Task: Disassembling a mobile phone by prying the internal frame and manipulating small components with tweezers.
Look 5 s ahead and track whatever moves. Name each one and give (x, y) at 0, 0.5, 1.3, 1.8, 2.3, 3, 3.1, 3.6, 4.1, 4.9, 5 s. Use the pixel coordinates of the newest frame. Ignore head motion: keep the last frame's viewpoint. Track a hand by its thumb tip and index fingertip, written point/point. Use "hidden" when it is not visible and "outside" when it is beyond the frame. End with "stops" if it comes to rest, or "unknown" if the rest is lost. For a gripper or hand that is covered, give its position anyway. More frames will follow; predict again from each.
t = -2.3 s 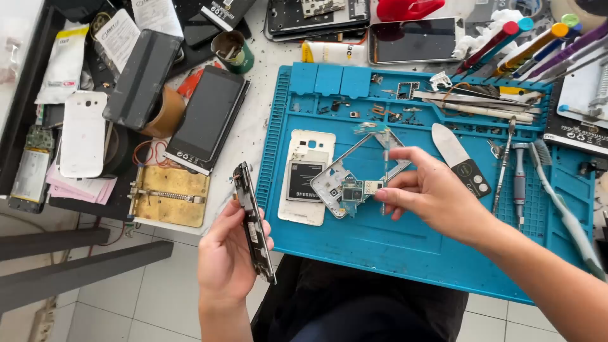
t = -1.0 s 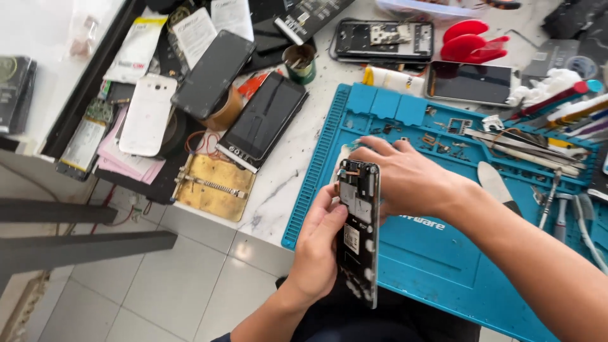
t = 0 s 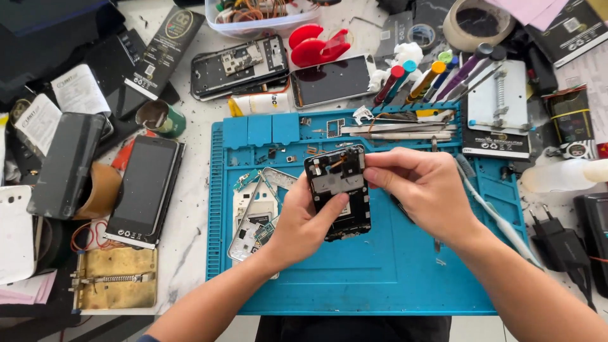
opened smartphone display assembly: (338, 193) (336, 197) (336, 204) (341, 207) (344, 210) (340, 213) (339, 209) (330, 199) (322, 189) (310, 179) (311, 181)
left hand: (346, 198)/(342, 170) (341, 199)/(342, 173) (338, 201)/(339, 176) (344, 209)/(345, 177) (346, 214)/(350, 188) (339, 211)/(346, 181) (337, 208)/(344, 177) (330, 194)/(331, 167) (323, 189)/(319, 163) (312, 178)/(304, 153) (311, 179)/(303, 154)
right hand: (367, 175)/(363, 161) (368, 176)/(364, 169) (380, 177)/(373, 185) (384, 176)/(389, 188) (386, 179)/(399, 200) (385, 173)/(389, 194) (384, 172)/(384, 192) (377, 189)/(358, 177) (368, 194)/(370, 191) (362, 201)/(359, 194) (362, 205)/(359, 197)

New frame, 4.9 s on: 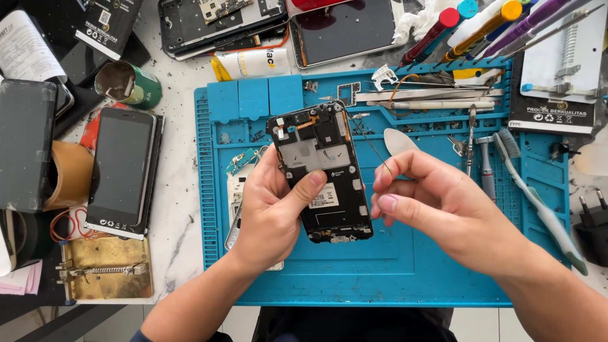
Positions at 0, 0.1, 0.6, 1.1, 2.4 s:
left hand: (322, 173)/(311, 136) (322, 175)/(310, 137) (311, 169)/(304, 136) (311, 169)/(300, 135) (345, 190)/(319, 138)
right hand: (386, 200)/(382, 189) (385, 203)/(381, 192) (382, 216)/(380, 194) (380, 199)/(370, 190) (463, 135)/(472, 137)

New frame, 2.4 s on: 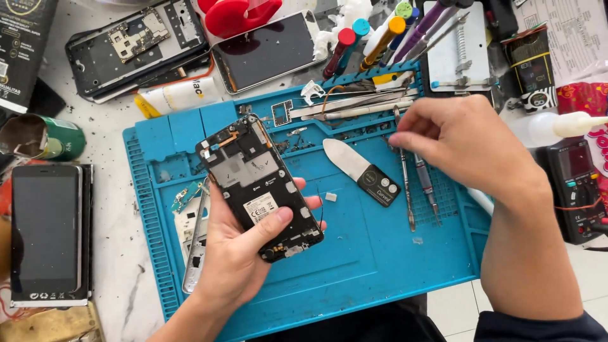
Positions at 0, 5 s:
opened smartphone display assembly: (259, 188) (286, 215)
left hand: (286, 212)/(255, 165) (265, 218)/(311, 187)
right hand: (390, 138)/(398, 138) (420, 338)/(445, 325)

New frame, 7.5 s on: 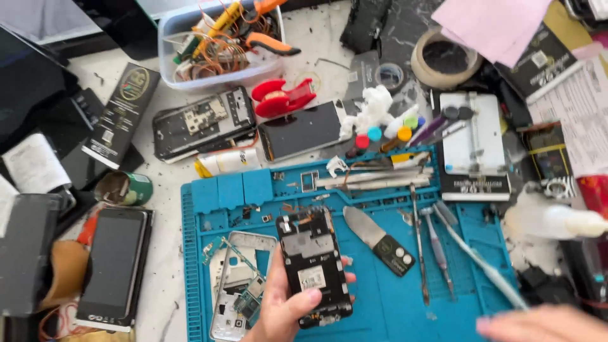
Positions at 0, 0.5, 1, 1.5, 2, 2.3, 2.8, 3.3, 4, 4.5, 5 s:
opened smartphone display assembly: (314, 267) (278, 268) (275, 258) (283, 259) (286, 259) (282, 253) (275, 251) (277, 249) (300, 267) (299, 274) (311, 280)
metal tweezers: (378, 176) (378, 176) (378, 178) (446, 199) (354, 268) (339, 284) (380, 245) (395, 223) (345, 249) (362, 266) (342, 293)
left hand: (315, 284)/(311, 233) (285, 287)/(281, 236) (274, 271)/(276, 224) (276, 272)/(282, 226) (289, 274)/(288, 227) (295, 268)/(282, 225) (289, 265)/(277, 224) (286, 261)/(277, 219) (330, 292)/(326, 280) (306, 269)/(326, 275) (314, 282)/(334, 272)

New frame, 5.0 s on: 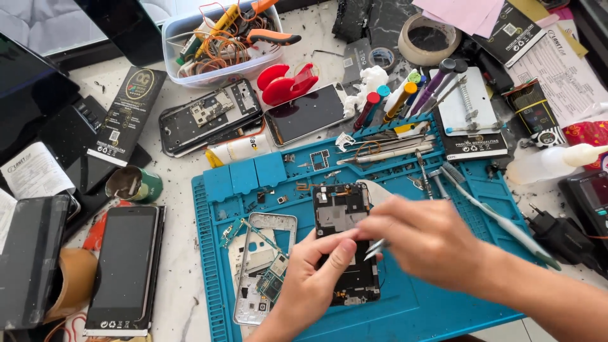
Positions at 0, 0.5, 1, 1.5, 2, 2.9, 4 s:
opened smartphone display assembly: (346, 243) (331, 233) (329, 229) (325, 224) (322, 223) (318, 222) (354, 247)
metal tweezers: (382, 245) (473, 128) (403, 226) (398, 240) (389, 256) (379, 251) (439, 216)
left hand: (351, 241)/(366, 235) (342, 240)/(340, 206) (337, 233)/(316, 190) (331, 230)/(310, 188) (333, 231)/(305, 185) (329, 233)/(298, 178) (363, 256)/(351, 213)
right hand: (387, 218)/(366, 224) (454, 130)/(451, 108) (423, 235)/(391, 205) (413, 250)/(389, 233) (406, 260)/(380, 248) (396, 249)/(381, 244) (446, 216)/(426, 201)

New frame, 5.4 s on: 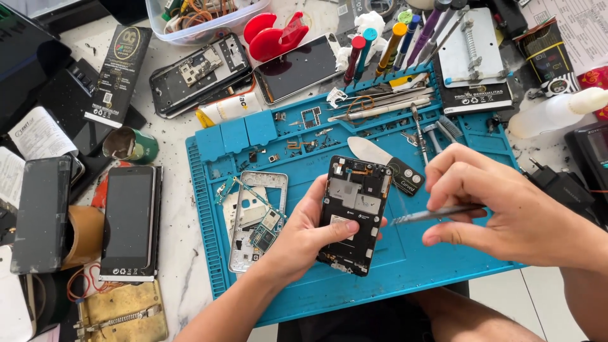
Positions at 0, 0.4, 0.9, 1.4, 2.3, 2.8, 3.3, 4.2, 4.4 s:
opened smartphone display assembly: (353, 216) (357, 231) (350, 228) (356, 246) (338, 242) (335, 247) (334, 248) (332, 252) (338, 264)
metal tweezers: (437, 214) (435, 188) (416, 205) (429, 210) (387, 207) (389, 207) (409, 213) (418, 217) hidden
left hand: (359, 225)/(354, 178) (368, 234)/(365, 196) (359, 219)/(365, 198) (364, 237)/(374, 218) (352, 231)/(370, 192) (351, 231)/(369, 193) (350, 238)/(371, 200) (347, 244)/(373, 205) (361, 254)/(380, 221)
right hand: (427, 233)/(437, 215) (453, 195)/(424, 173) (428, 215)/(406, 189) (433, 219)/(414, 205) (422, 195)/(387, 198) (413, 196)/(390, 199) (396, 241)/(392, 224) (399, 222)/(390, 219) (506, 116)/(496, 128)

